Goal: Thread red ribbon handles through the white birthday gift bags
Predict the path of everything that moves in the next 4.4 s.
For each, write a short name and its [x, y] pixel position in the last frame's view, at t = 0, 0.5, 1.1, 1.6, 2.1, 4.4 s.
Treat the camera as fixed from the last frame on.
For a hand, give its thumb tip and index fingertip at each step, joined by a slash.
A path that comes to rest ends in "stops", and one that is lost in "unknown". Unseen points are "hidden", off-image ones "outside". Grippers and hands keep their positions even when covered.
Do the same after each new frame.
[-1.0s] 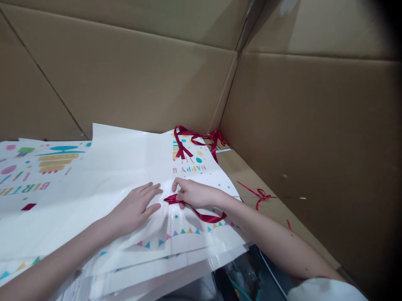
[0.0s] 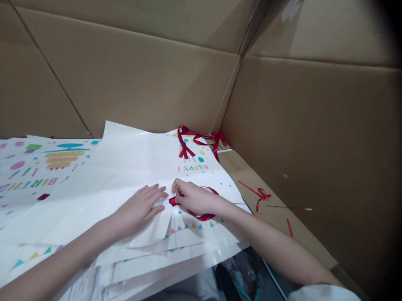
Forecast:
white birthday gift bag: [119, 184] [117, 184] [114, 185] [116, 184] [125, 183] [167, 191]
red ribbon: [195, 213] [179, 204] [187, 204] [187, 203] [183, 203] [103, 199]
left hand: [164, 207]/[167, 196] [160, 208]/[166, 196] [156, 208]/[162, 194] [158, 208]/[164, 194] [160, 209]/[162, 192] [99, 200]/[97, 205]
right hand: [177, 199]/[173, 195] [188, 196]/[184, 200] [206, 203]/[200, 204] [209, 198]/[209, 203] [200, 202]/[195, 203] [213, 191]/[223, 188]

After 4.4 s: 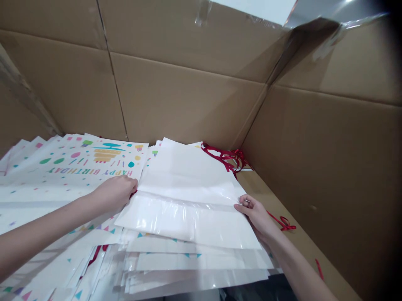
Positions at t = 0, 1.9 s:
left hand: [133, 192]/[130, 196] [96, 181]/[94, 181]
right hand: [233, 206]/[243, 205] [247, 204]/[251, 202]

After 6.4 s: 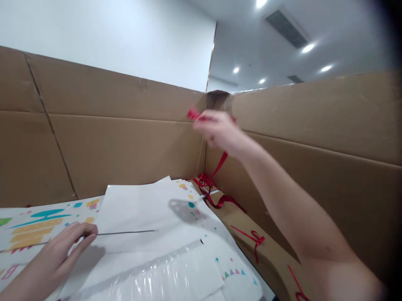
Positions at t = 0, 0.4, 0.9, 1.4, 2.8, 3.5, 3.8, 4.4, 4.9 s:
red ribbon: [221, 159] [164, 252] [180, 219] [122, 216] [99, 232] [106, 230] [127, 227] [142, 224] [174, 198]
thin metal threading rod: [119, 232] [150, 222] [155, 165] [157, 146] [157, 182] [154, 193] [163, 198] [166, 208] [227, 199]
left hand: [96, 236]/[98, 238] [148, 222]/[148, 225] [170, 200]/[167, 215] [137, 203]/[135, 203] [116, 176]/[119, 187] [126, 182]/[127, 172] [137, 191]/[141, 180] [152, 194]/[149, 198] [119, 214]/[115, 219]
right hand: [203, 125]/[199, 125] [157, 237]/[160, 243] [178, 189]/[181, 197] [169, 174]/[169, 177] [161, 186]/[154, 184] [158, 197]/[152, 200] [167, 202]/[162, 206] [172, 211]/[172, 219] [186, 175]/[186, 180]

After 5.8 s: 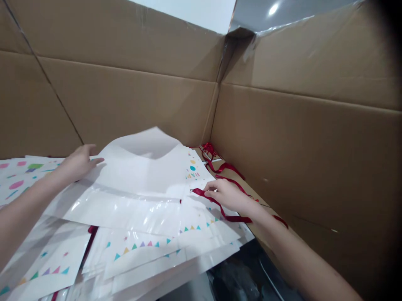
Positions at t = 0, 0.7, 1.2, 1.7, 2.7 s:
white birthday gift bag: [132, 182] [135, 185] [137, 185] [135, 185] [138, 190]
red ribbon: [226, 213] [206, 225] [194, 222] [184, 220] [195, 226]
thin metal threading rod: [239, 196] [230, 222] [223, 222] [181, 212] [192, 220]
left hand: [106, 155]/[99, 149] [172, 211]/[175, 207] [171, 215]/[175, 211] stops
right hand: [207, 193]/[206, 199] [194, 211]/[193, 218] [184, 212]/[185, 214] [192, 215]/[192, 222] [199, 222]/[195, 226]

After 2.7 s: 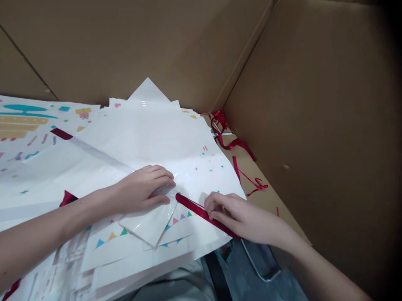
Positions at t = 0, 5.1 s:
white birthday gift bag: [126, 159] [116, 156]
red ribbon: [201, 212] [123, 204]
left hand: [170, 198]/[174, 188] [7, 104]/[32, 135]
right hand: [206, 208]/[201, 212] [170, 177]/[161, 177]

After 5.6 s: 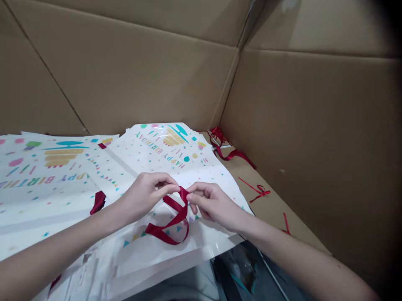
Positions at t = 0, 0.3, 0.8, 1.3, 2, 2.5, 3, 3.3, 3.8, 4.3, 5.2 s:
white birthday gift bag: [151, 163] [144, 166] [141, 170] [138, 170] [140, 171] [139, 169] [143, 171] [148, 169] [153, 168] [154, 167] [150, 167]
red ribbon: [174, 217] [182, 221] [194, 225] [195, 227] [195, 232] [193, 220] [189, 221] [187, 222] [180, 220] [182, 218] [188, 213]
thin metal threading rod: hidden hidden [205, 210] [199, 206] [195, 212] [199, 214] [199, 221] [194, 216] [182, 216] [192, 223] [211, 236]
left hand: [177, 185]/[175, 192] [168, 192]/[171, 190] [177, 203]/[179, 202] [176, 201]/[180, 203] [174, 206]/[179, 201] [172, 204]/[177, 197] [177, 207]/[184, 207] [178, 205]/[181, 209] [171, 199]/[177, 208] [173, 201]/[176, 207] [170, 211]/[182, 203]

